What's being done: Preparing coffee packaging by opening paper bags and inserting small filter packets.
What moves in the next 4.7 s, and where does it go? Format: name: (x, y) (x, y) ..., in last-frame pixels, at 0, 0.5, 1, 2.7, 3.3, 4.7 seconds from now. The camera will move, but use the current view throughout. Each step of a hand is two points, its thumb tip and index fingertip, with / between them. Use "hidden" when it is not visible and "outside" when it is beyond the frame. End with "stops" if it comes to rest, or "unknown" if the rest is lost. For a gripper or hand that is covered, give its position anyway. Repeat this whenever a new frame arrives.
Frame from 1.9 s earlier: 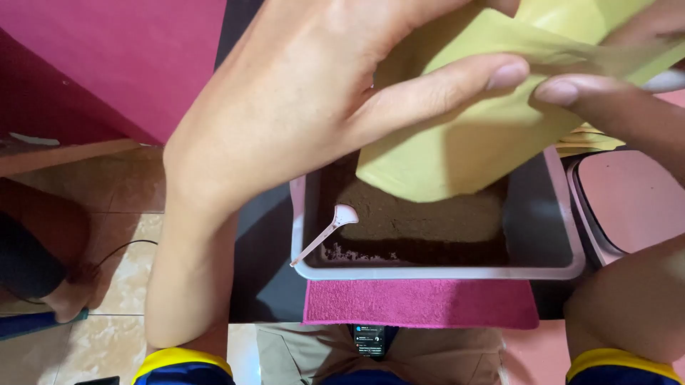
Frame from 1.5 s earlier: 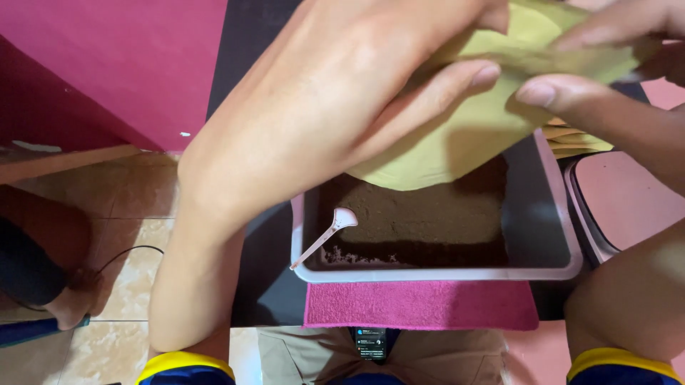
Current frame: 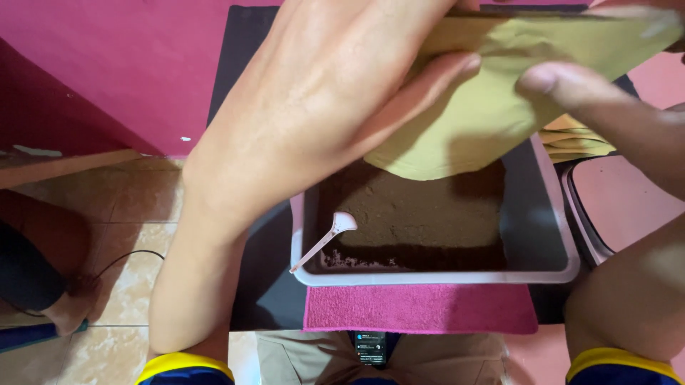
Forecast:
yellow paper pouch: (492, 96) (481, 97) (487, 68) (461, 54) (474, 130) (469, 161)
right hand: (539, 71)/(519, 94) (536, 57)/(531, 46) (549, 45)/(547, 23) (529, 64)/outside (532, 64)/(564, 44) (493, 128)/(534, 115)

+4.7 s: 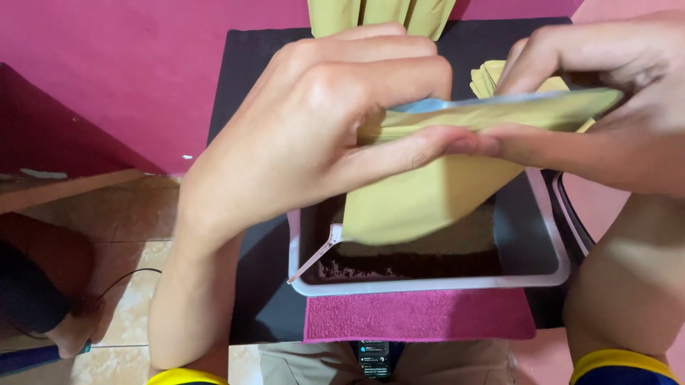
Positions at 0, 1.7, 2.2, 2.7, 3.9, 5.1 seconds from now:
yellow paper pouch: (444, 171) (437, 180) (444, 182) (436, 174) (398, 77) (539, 97)
left hand: (466, 130)/(409, 124) (443, 134)/(365, 129) (469, 159)/(416, 146) (461, 124)/(407, 121) (521, 39)/(468, 36) (373, 83)/(337, 68)

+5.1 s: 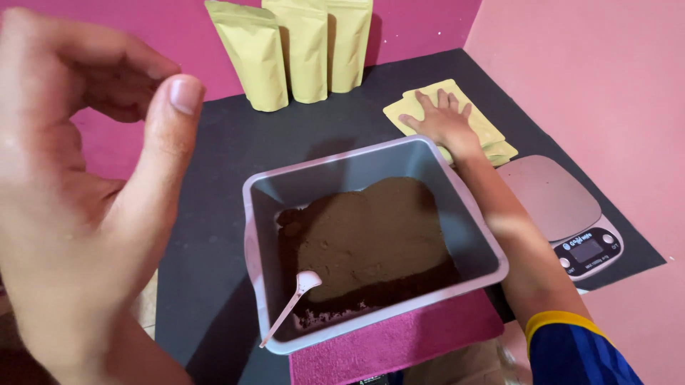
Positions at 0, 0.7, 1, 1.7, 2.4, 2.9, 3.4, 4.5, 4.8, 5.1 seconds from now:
yellow paper pouch: (449, 115) (443, 101) (436, 103) (451, 123) stops
yellow paper pouch: (349, 43) (349, 43) (349, 43) (356, 6) outside hidden outside outside hidden hidden
left hand: (273, 156)/(243, 151) (245, 143)/(215, 138) (230, 141)/(199, 135) (328, 164)/(321, 159) (325, 163)/(315, 163) (257, 212)/(246, 193) outside outside outside outside
right hand: (401, 112)/(418, 89) (414, 134)/(449, 87) (414, 137)/(444, 89) (376, 11)/outside outside outside outside outside outside outside

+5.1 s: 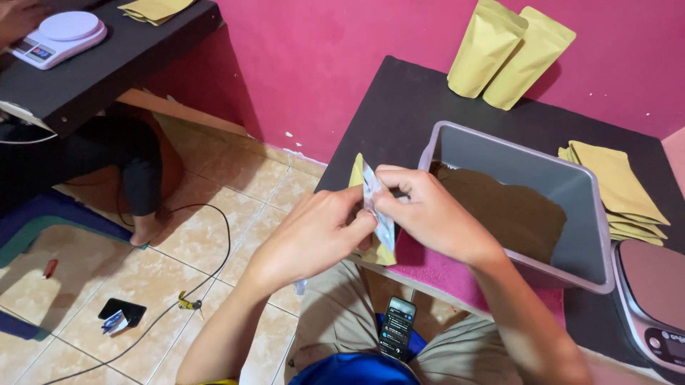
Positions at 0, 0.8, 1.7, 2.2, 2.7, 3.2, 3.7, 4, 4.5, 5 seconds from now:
yellow paper pouch: (371, 214) (363, 198) (382, 212) (381, 209) (377, 205) (389, 200) (478, 228) (575, 209) (554, 156) (556, 122)
left hand: (376, 213)/(364, 235) (359, 210)/(352, 230) (414, 280)/(381, 193) (397, 244)/(368, 178) (391, 238)/(355, 181) (366, 252)/(353, 191) (490, 294)/(454, 213) (513, 241)/(503, 185) (511, 201)/(548, 122) (540, 187)/(564, 68)
right hand: (372, 197)/(391, 217) (387, 199)/(394, 224) (404, 203)/(415, 216) (426, 210)/(430, 204) (406, 210)/(417, 231) (434, 251)/(478, 196) (453, 316)/(478, 283) (541, 275)/(639, 255) (555, 160)/(566, 122) (541, 122)/(547, 101)

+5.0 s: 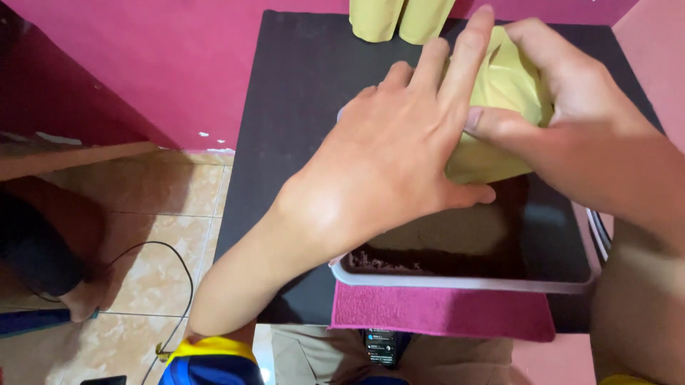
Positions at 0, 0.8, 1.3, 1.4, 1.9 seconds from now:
yellow paper pouch: (495, 107) (508, 116) (485, 132) (498, 124) (521, 96)
left hand: (493, 202)/(487, 15) (532, 173)/(501, 40) (522, 172)/(478, 24) (539, 168)/(494, 17) (525, 129)/outside
right hand: (472, 114)/(473, 71) (505, 170)/(517, 45) (505, 158)/(572, 27) (497, 162)/(557, 23) (558, 93)/(573, 63)

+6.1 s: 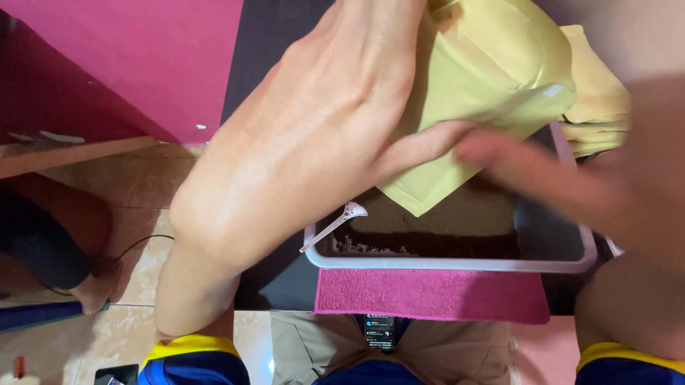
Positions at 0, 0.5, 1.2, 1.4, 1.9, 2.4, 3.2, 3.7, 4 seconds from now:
yellow paper pouch: (471, 102) (464, 103) (480, 95) (482, 81) (479, 95) (464, 109) (468, 111) (465, 112) (462, 113)
left hand: (479, 129)/(440, 21) (488, 134)/outside (508, 136)/outside (489, 132)/outside (500, 135)/outside (496, 131)/outside (481, 135)/outside (488, 141)/outside (499, 137)/outside
right hand: (550, 128)/(487, 132) (446, 185)/(485, 12) (485, 137)/outside (477, 160)/(523, 13) (473, 144)/outside (470, 179)/(495, 16) (546, 135)/outside (504, 150)/outside (479, 143)/outside

